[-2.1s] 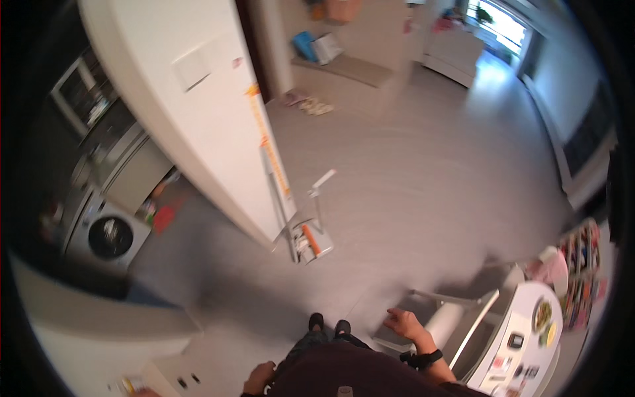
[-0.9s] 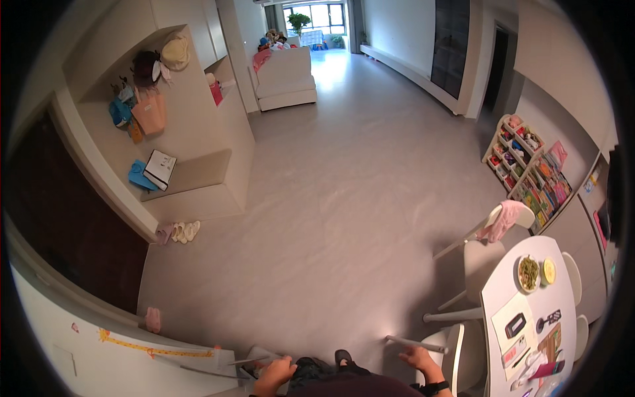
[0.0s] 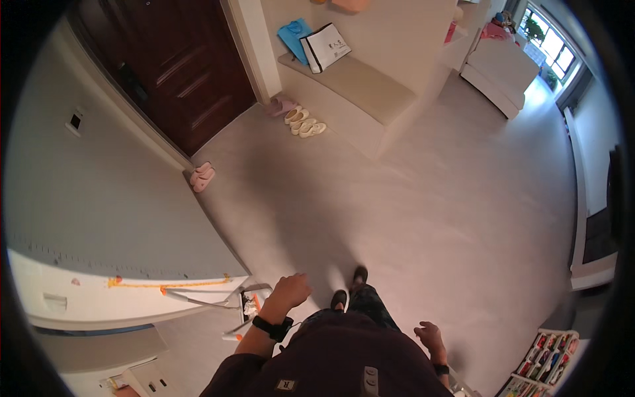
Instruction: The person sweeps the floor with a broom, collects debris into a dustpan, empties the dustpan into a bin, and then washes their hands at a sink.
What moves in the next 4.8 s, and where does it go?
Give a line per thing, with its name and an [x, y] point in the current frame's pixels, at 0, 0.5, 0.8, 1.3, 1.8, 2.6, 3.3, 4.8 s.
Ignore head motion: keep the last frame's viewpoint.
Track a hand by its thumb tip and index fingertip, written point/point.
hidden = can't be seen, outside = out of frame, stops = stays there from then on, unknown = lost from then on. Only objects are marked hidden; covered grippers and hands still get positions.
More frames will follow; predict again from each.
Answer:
left hand: [309, 288]/[303, 282] [287, 227]/[279, 223] [264, 188]/[258, 189] [239, 115]/[235, 115] [252, 98]/[249, 100] [258, 100]/[255, 102] [261, 95]/[259, 96] [236, 116]/[233, 118]
right hand: [415, 330]/[421, 324] [409, 232]/[413, 227] [394, 194]/[400, 193] [364, 155]/[372, 161] [360, 134]/[366, 140] [364, 135]/[369, 139] [365, 136]/[371, 142] [337, 93]/[344, 95]

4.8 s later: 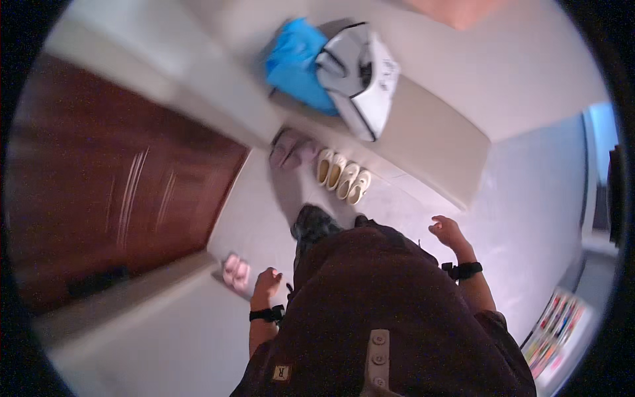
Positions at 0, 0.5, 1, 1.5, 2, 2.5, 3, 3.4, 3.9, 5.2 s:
blue tote bag: [296, 65] [296, 65] [296, 65] [296, 65] [296, 65] [296, 65] [297, 42] [288, 36] [288, 36] [317, 87]
white tote bag with black trim: [359, 79] [359, 79] [359, 79] [359, 79] [359, 79] [359, 79] [363, 76] [338, 38] [330, 47] [371, 70]
left hand: [281, 275]/[275, 273] [243, 209]/[239, 205] [307, 186]/[305, 179] [263, 179]/[260, 175] [268, 148]/[266, 144] [276, 68]/[256, 62] [267, 25]/[268, 23] [265, 33]/[262, 31] [270, 60]/[256, 48] [308, 100]/[304, 99]
right hand: [430, 228]/[434, 219] [384, 306]/[391, 303] [393, 253]/[399, 244] [374, 272]/[381, 270] [350, 269]/[358, 269] [387, 163]/[400, 151] [373, 107]/[394, 95] [339, 58]/[343, 38] [326, 70]/[345, 69] [377, 104]/[385, 98]

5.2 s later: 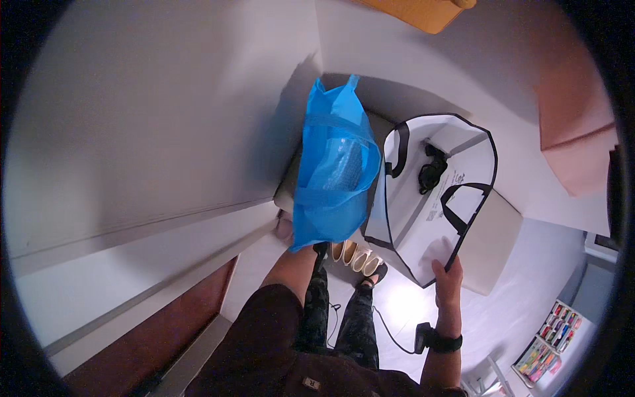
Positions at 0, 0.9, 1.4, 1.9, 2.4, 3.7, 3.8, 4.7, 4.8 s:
blue tote bag: [334, 167] [355, 171] [364, 168] [349, 167] [352, 139] [289, 107] stops
white tote bag with black trim: [432, 194] [440, 194] [442, 192] [439, 192] [417, 166] [404, 167] [404, 167] hidden hidden
left hand: [323, 188]/[317, 186] [298, 176]/[296, 173] [305, 173]/[305, 174] [285, 192]/[289, 183] [323, 157]/[326, 125] [315, 296]/[318, 277] [324, 297]/[328, 277] [451, 352]/[458, 340] [453, 352]/[460, 342]
right hand: [437, 263]/[445, 241] [438, 262]/[445, 247] [442, 264]/[448, 247] [439, 262]/[446, 243] [432, 252]/[439, 214] [405, 375]/[409, 371] [400, 378]/[404, 373] [365, 394]/[362, 392] [372, 395]/[369, 394]

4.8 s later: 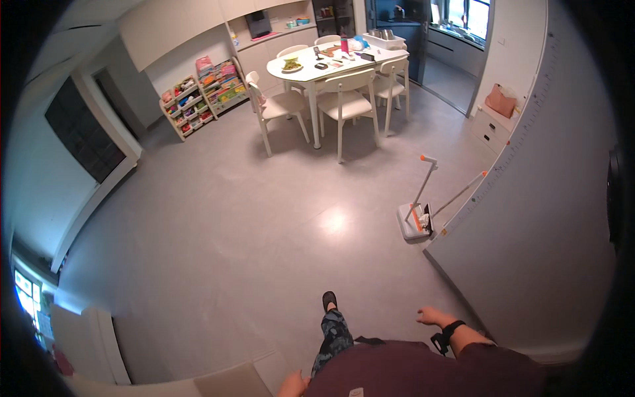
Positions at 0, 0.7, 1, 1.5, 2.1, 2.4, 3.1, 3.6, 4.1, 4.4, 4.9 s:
grey long-handled broom: [452, 199] [452, 199] [452, 199] [452, 199] [454, 201] [448, 205] [428, 209] [436, 202] [417, 212] [416, 197] [438, 183]
grey and orange dustpan: [415, 220] [415, 220] [415, 220] [415, 220] [415, 219] [413, 221] [410, 228] [399, 209] [388, 182] [380, 170] [396, 157]
left hand: [308, 376]/[297, 370] [292, 239]/[287, 230] [319, 213]/[315, 208] [365, 149]/[365, 147] [429, 182]/[420, 181] [419, 188]/[415, 187] [369, 191]/[368, 191] [365, 173]/[364, 173] [348, 153]/[346, 153] [354, 138]/[353, 141] [375, 118]/[374, 120]
right hand: [416, 322]/[418, 313] [417, 293]/[420, 291] [420, 257]/[422, 260] [466, 199]/[473, 195] [471, 198]/[473, 197] [464, 202]/[465, 204] [435, 214]/[435, 215] [427, 218]/[431, 216] [409, 217]/[412, 222] [411, 200]/[414, 205] [435, 170]/[436, 175]

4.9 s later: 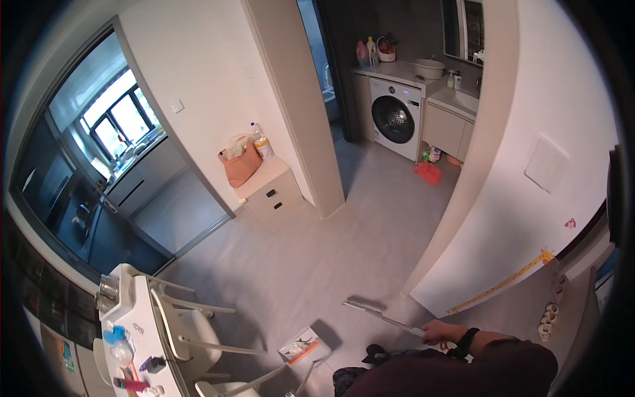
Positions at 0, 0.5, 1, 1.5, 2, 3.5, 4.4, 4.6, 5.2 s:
grey long-handled broom: [395, 323] [355, 299] [284, 266] [240, 237] [199, 211] [178, 183] [148, 186] [141, 190] [123, 221]
grey and orange dustpan: [304, 350] [262, 313] [230, 282] [201, 265] [180, 245] [154, 234] [149, 238] [149, 241] [154, 246]
left hand: outside [249, 360]/[247, 360] [208, 310]/[208, 312] [173, 268]/[174, 271] [150, 241]/[151, 243] [136, 211]/[136, 214] [131, 210]/[132, 211] [131, 212]/[132, 213] [135, 214]/[136, 216]
right hand: [422, 344]/[423, 341] [389, 309]/[390, 304] [304, 265]/[306, 265] [250, 228]/[252, 228] [195, 201]/[197, 201] [173, 171]/[175, 172] [144, 173]/[144, 173] [136, 178]/[136, 178] [120, 209]/[120, 209]

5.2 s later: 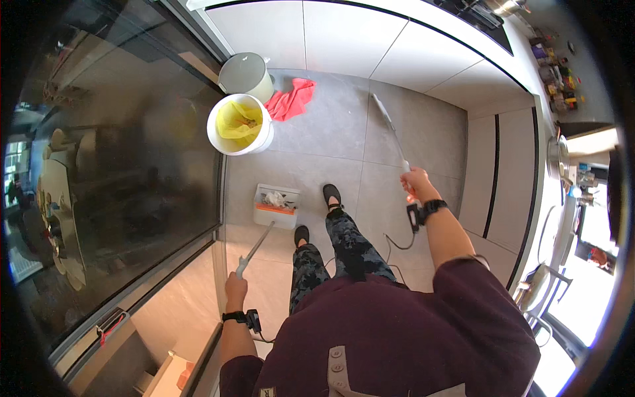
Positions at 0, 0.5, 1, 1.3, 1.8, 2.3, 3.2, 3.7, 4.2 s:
grey long-handled broom: [397, 142] [369, 147] [329, 123] [339, 118] [343, 104] [356, 175] [309, 217] [311, 211] [248, 203]
grey and orange dustpan: [277, 206] [272, 202] [271, 200] [269, 200] [270, 198] [267, 202] [254, 232] [247, 251] [241, 261]
red cloth: [291, 100] [291, 100] [284, 106] [283, 110] stops
left hand: [241, 280]/[238, 277] [243, 281]/[241, 279] [247, 282]/[245, 281] [245, 283]/[243, 281] [245, 285]/[243, 284] [243, 281]/[241, 280] [254, 271]/[250, 278] [253, 295]/[253, 304] [252, 305]/[258, 313]
right hand: [404, 176]/[405, 176] [411, 197]/[406, 183] [359, 162]/[359, 154] [387, 159]/[382, 141] [369, 136]/[370, 129] [411, 212]/[405, 196] [385, 237]/[377, 219] [357, 232]/[348, 217] [291, 214]/[292, 210]

